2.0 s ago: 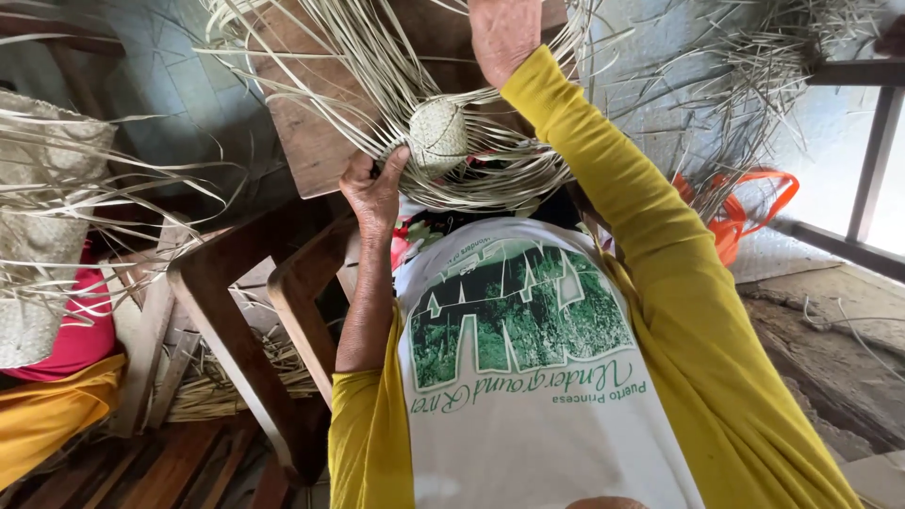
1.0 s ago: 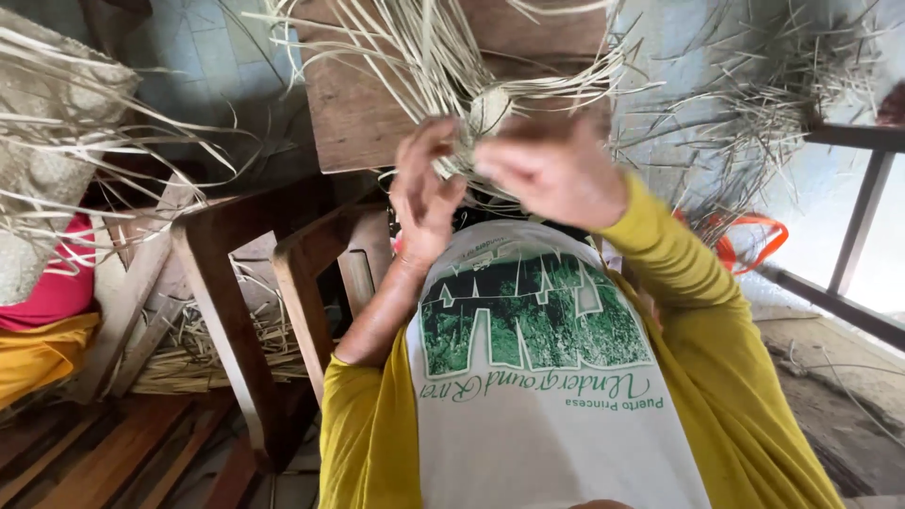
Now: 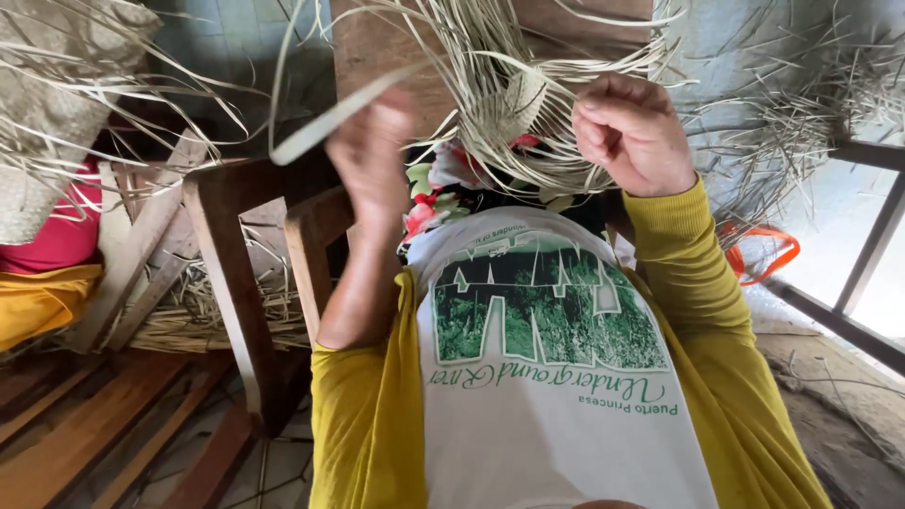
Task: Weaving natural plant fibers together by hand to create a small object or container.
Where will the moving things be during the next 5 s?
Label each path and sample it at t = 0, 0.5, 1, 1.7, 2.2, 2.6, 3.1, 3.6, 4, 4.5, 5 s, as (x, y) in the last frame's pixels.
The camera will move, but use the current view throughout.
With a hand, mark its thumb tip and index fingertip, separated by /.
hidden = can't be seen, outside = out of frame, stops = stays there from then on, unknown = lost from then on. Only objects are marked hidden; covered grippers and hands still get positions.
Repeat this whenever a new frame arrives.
long pale fiber strip: (372, 93) (528, 136) (517, 143) (528, 146) (519, 137) (536, 157) (474, 140) (484, 140) (501, 139) (524, 141) (528, 136)
left hand: (390, 105)/(396, 104) (517, 142)/(522, 136) (413, 108)/(414, 106) (473, 123)/(484, 144) (362, 104)/(372, 112) (534, 179)/(546, 142) (332, 36)/(359, 54) (292, 34)/(305, 80) (267, 31)/(269, 76) (518, 126)/(524, 111) (520, 144)/(522, 146)
right hand: (581, 106)/(577, 115) (530, 143)/(531, 152) (603, 151)/(595, 163) (555, 156)/(556, 170) (658, 177)/(655, 180) (538, 181)/(535, 187) (648, 275)/(632, 279) (691, 237)/(677, 237) (777, 244)/(776, 242) (549, 114)/(555, 106) (534, 144)/(531, 139)

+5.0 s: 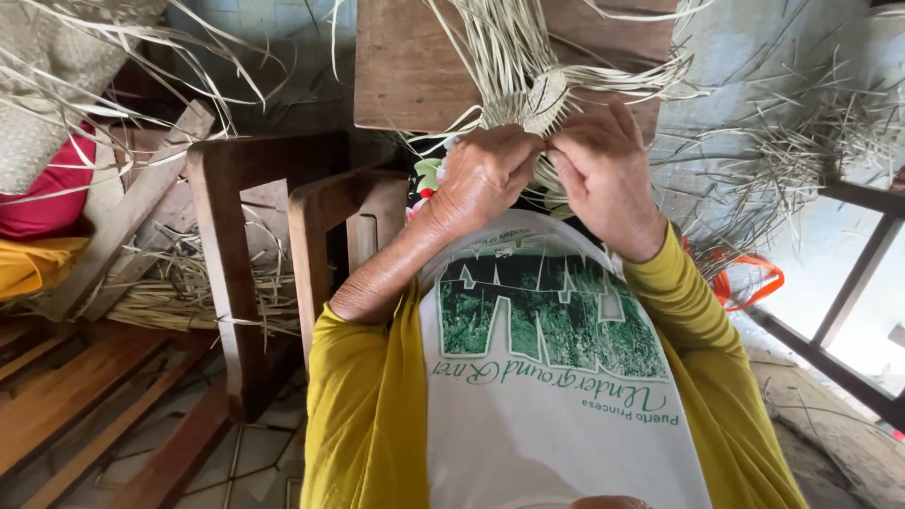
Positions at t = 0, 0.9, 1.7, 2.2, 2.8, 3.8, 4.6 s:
small woven basket with long loose fibers: (529, 105) (529, 105) (529, 105) (530, 109) (534, 111) (517, 121) (514, 124)
long pale fiber strip: (546, 140) (497, 108) (522, 95) (535, 78) (550, 77) (579, 61) hidden
left hand: (537, 147)/(539, 149) (365, 104)/(367, 68) (470, 115)/(463, 136) (484, 100)/(485, 109) (486, 104)/(480, 123) (477, 111)/(477, 125) (486, 109)/(492, 117)
right hand: (550, 149)/(548, 143) (580, 148)/(576, 146) (678, 28)/(669, 44) (510, 152)/(505, 122) (494, 177)/(505, 129) (508, 134)/(510, 90) (487, 80)/(488, 92)

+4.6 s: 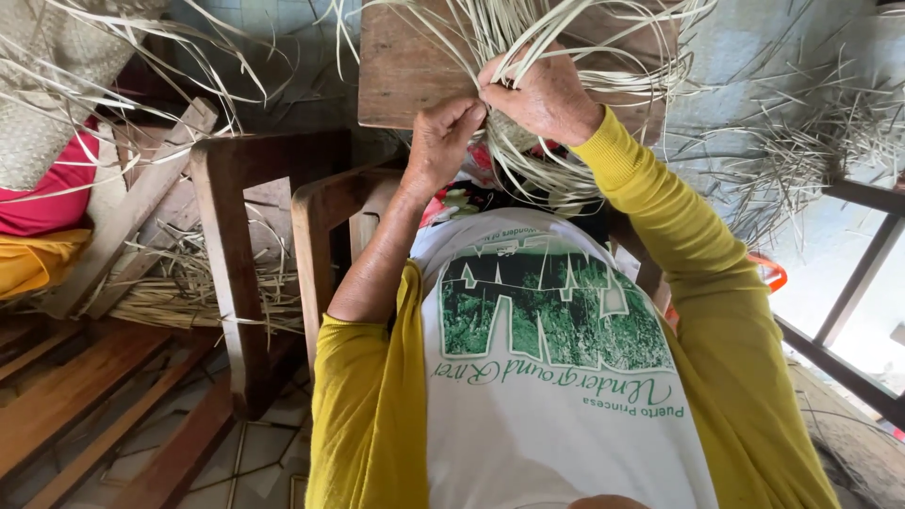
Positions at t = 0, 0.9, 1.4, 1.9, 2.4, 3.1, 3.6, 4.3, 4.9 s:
small woven basket with long loose fibers: (515, 124) (513, 126) (516, 131) (518, 132) (515, 137) (518, 137) (518, 140) (520, 139) (517, 146)
left hand: (488, 109)/(493, 118) (493, 112)/(491, 119) (490, 108)/(492, 123) (503, 121)/(497, 128) (496, 116)/(490, 133) (513, 128)/(508, 129) (503, 118)/(500, 126) (523, 126)/(518, 119) (511, 119)/(522, 119)
right hand: (489, 81)/(489, 93) (487, 83)/(484, 82) (499, 122)/(499, 109) (501, 101)/(500, 102) (502, 122)/(502, 120) (505, 89)/(521, 106) (510, 123)/(510, 121) (510, 113)/(508, 104) (514, 125)/(519, 134)

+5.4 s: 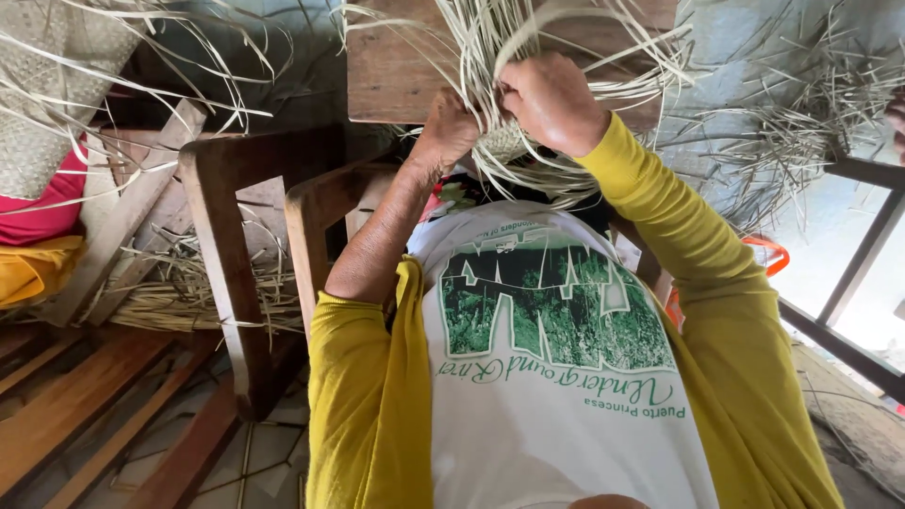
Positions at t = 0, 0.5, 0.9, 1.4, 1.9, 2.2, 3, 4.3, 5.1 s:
small woven basket with long loose fibers: (508, 136) (508, 142) (509, 139) (508, 135) (513, 124) (523, 106) (517, 102) (530, 92) (530, 92)
left hand: (509, 113)/(512, 109) (507, 108)/(491, 126) (511, 121)/(514, 114) (513, 100)/(514, 107) (511, 92)/(518, 92) (498, 81)/(502, 74) (475, 74)/(476, 93) (433, 84)/(449, 103) (401, 94)/(425, 117)
right hand: (504, 88)/(507, 93) (510, 116)/(511, 124) (510, 102)/(517, 97) (520, 105)/(541, 108) (482, 137)/(494, 102) (505, 161)/(514, 147) (520, 154)/(536, 171) unknown

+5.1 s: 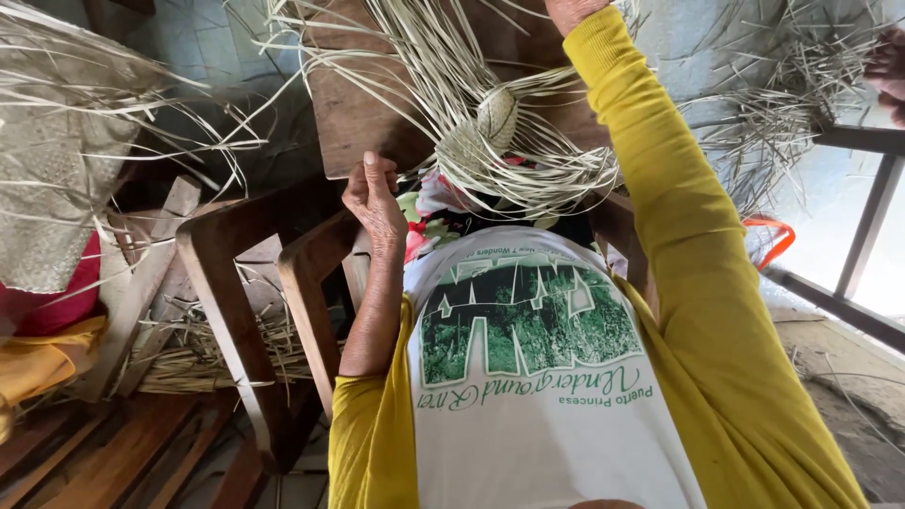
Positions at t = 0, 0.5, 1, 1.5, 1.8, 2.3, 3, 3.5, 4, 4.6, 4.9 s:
long pale fiber strip: hidden hidden hidden (490, 163) (491, 174) (504, 192) (462, 174) (511, 191) (487, 185) (496, 175) (497, 180)
left hand: (367, 154)/(394, 169) (373, 152)/(399, 167) (371, 153)/(395, 167) (477, 185)/(483, 173) (480, 183)/(488, 183) (420, 170)/(436, 184) (339, 164)/(310, 131) (500, 194)/(508, 191) (396, 151)/(396, 145) (473, 183)/(487, 193) (470, 177)/(483, 188)

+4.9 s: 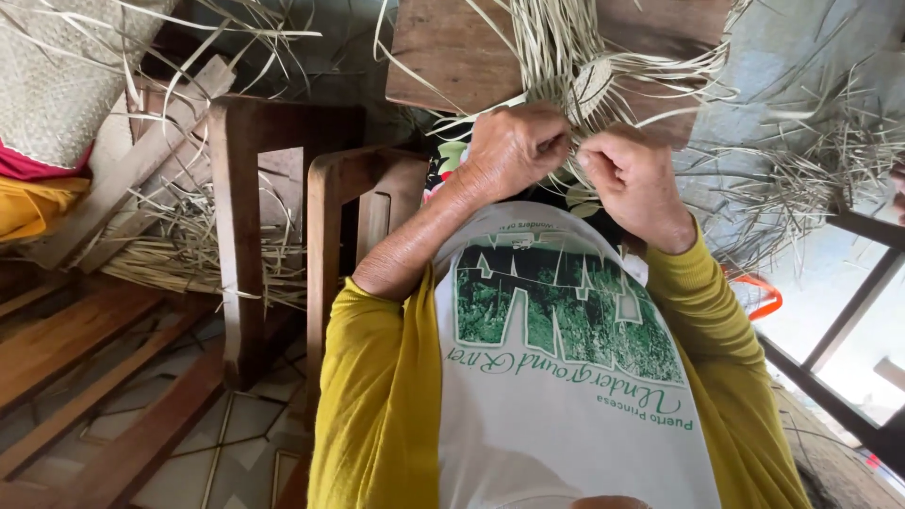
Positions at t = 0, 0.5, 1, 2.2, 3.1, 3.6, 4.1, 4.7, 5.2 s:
long pale fiber strip: (574, 140) (561, 146) (615, 152) (595, 167) (437, 107) (565, 141) (594, 115) (584, 138) (391, 9)
left hand: (546, 131)/(555, 145) (450, 67)/(465, 82) (599, 155)/(611, 148) (584, 159)/(592, 166) (536, 112)/(542, 133) (532, 101)/(541, 121) (398, 31)/(414, 29) (591, 140)/(579, 140) (413, 38)/(431, 42)
right hand: (589, 147)/(586, 165) (645, 215)/(639, 215) (614, 172)/(609, 179) (603, 173)/(604, 191) (647, 141)/(652, 126) (584, 164)/(586, 180) (681, 196)/(666, 205) (587, 145)/(587, 152) (635, 146)/(628, 147)

